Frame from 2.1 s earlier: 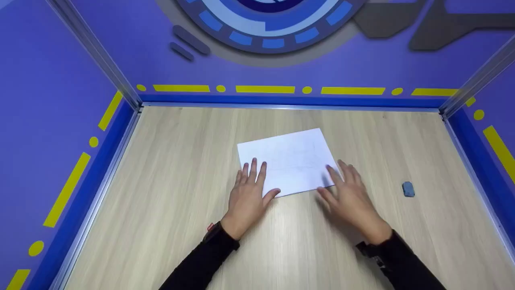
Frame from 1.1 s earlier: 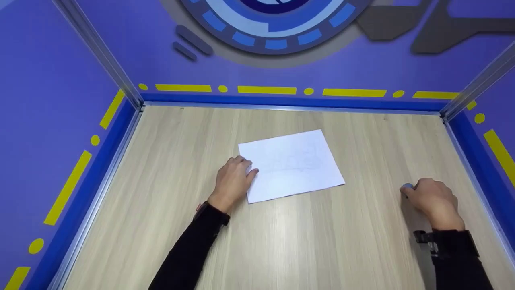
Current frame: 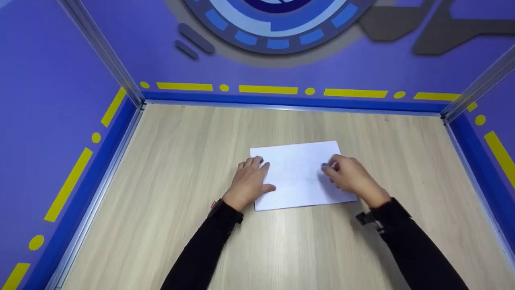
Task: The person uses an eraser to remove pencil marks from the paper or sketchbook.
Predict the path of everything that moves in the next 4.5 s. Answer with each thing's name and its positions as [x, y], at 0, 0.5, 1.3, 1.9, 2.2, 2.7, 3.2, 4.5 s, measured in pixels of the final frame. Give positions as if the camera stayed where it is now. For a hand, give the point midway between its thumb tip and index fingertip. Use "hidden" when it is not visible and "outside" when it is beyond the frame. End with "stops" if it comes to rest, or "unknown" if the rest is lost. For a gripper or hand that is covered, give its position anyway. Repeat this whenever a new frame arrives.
small blue eraser: [326, 166] [280, 159] [277, 161] [276, 158] [301, 154] [332, 154] [295, 156] [316, 153]
right hand: [327, 172] [284, 164] [282, 168] [282, 167] [306, 163] [336, 163] [299, 163] [319, 160]

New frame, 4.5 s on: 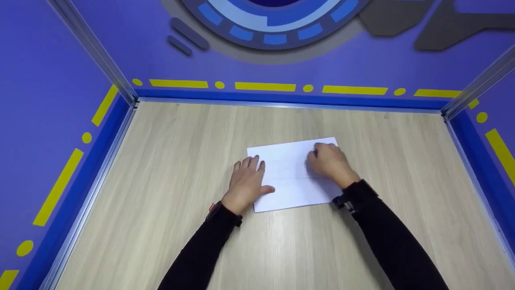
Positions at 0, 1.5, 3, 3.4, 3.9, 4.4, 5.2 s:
small blue eraser: [315, 152] [318, 156] [316, 156] [279, 159] [326, 153] [323, 153] [307, 151]
right hand: [317, 159] [321, 164] [319, 164] [285, 166] [327, 161] [324, 161] [310, 161]

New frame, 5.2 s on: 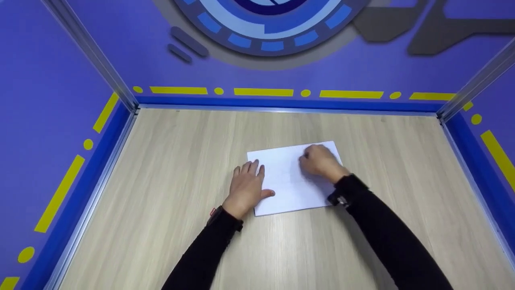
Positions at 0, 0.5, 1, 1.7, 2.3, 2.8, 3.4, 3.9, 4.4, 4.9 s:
small blue eraser: [306, 155] [336, 154] [290, 159] [333, 152] [321, 154] [275, 159] [334, 152] [310, 155] [282, 157] [336, 151]
right hand: [309, 164] [336, 163] [293, 167] [329, 161] [321, 162] [281, 167] [334, 161] [313, 163] [286, 166] [334, 159]

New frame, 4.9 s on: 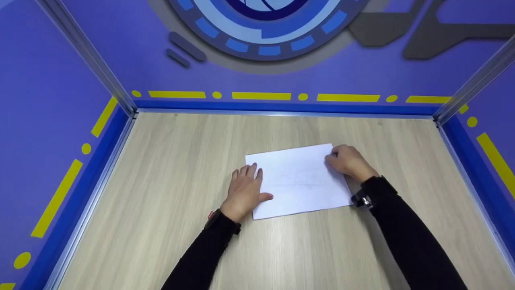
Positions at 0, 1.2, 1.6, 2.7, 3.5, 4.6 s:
small blue eraser: [333, 154] [276, 161] [310, 155] [277, 165] [330, 159] [302, 156]
right hand: [331, 162] [279, 169] [312, 164] [281, 173] [330, 168] [305, 164]

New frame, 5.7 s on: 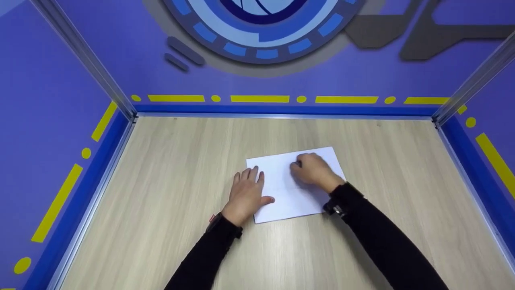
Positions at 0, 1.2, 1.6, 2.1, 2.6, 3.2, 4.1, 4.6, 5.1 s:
small blue eraser: [298, 163] [336, 156] [312, 162] [290, 162] [333, 154] [323, 160] [300, 167] [331, 165] [319, 167]
right hand: [300, 170] [335, 163] [315, 169] [292, 170] [332, 160] [324, 167] [302, 174] [333, 172] [319, 175]

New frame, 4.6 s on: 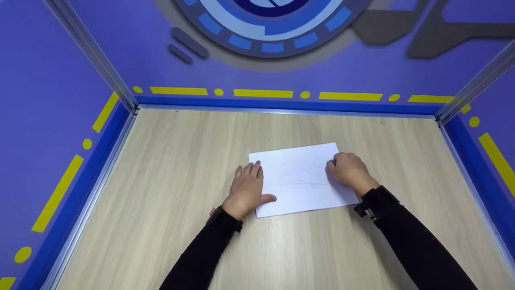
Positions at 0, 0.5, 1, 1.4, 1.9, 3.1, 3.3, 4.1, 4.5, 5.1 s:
small blue eraser: [333, 162] [322, 163] [274, 168] [288, 165] [337, 163] [303, 165] [336, 165] [306, 166] [269, 169] [318, 164]
right hand: [335, 169] [322, 172] [277, 176] [290, 174] [340, 172] [307, 174] [334, 174] [308, 174] [275, 176] [320, 172]

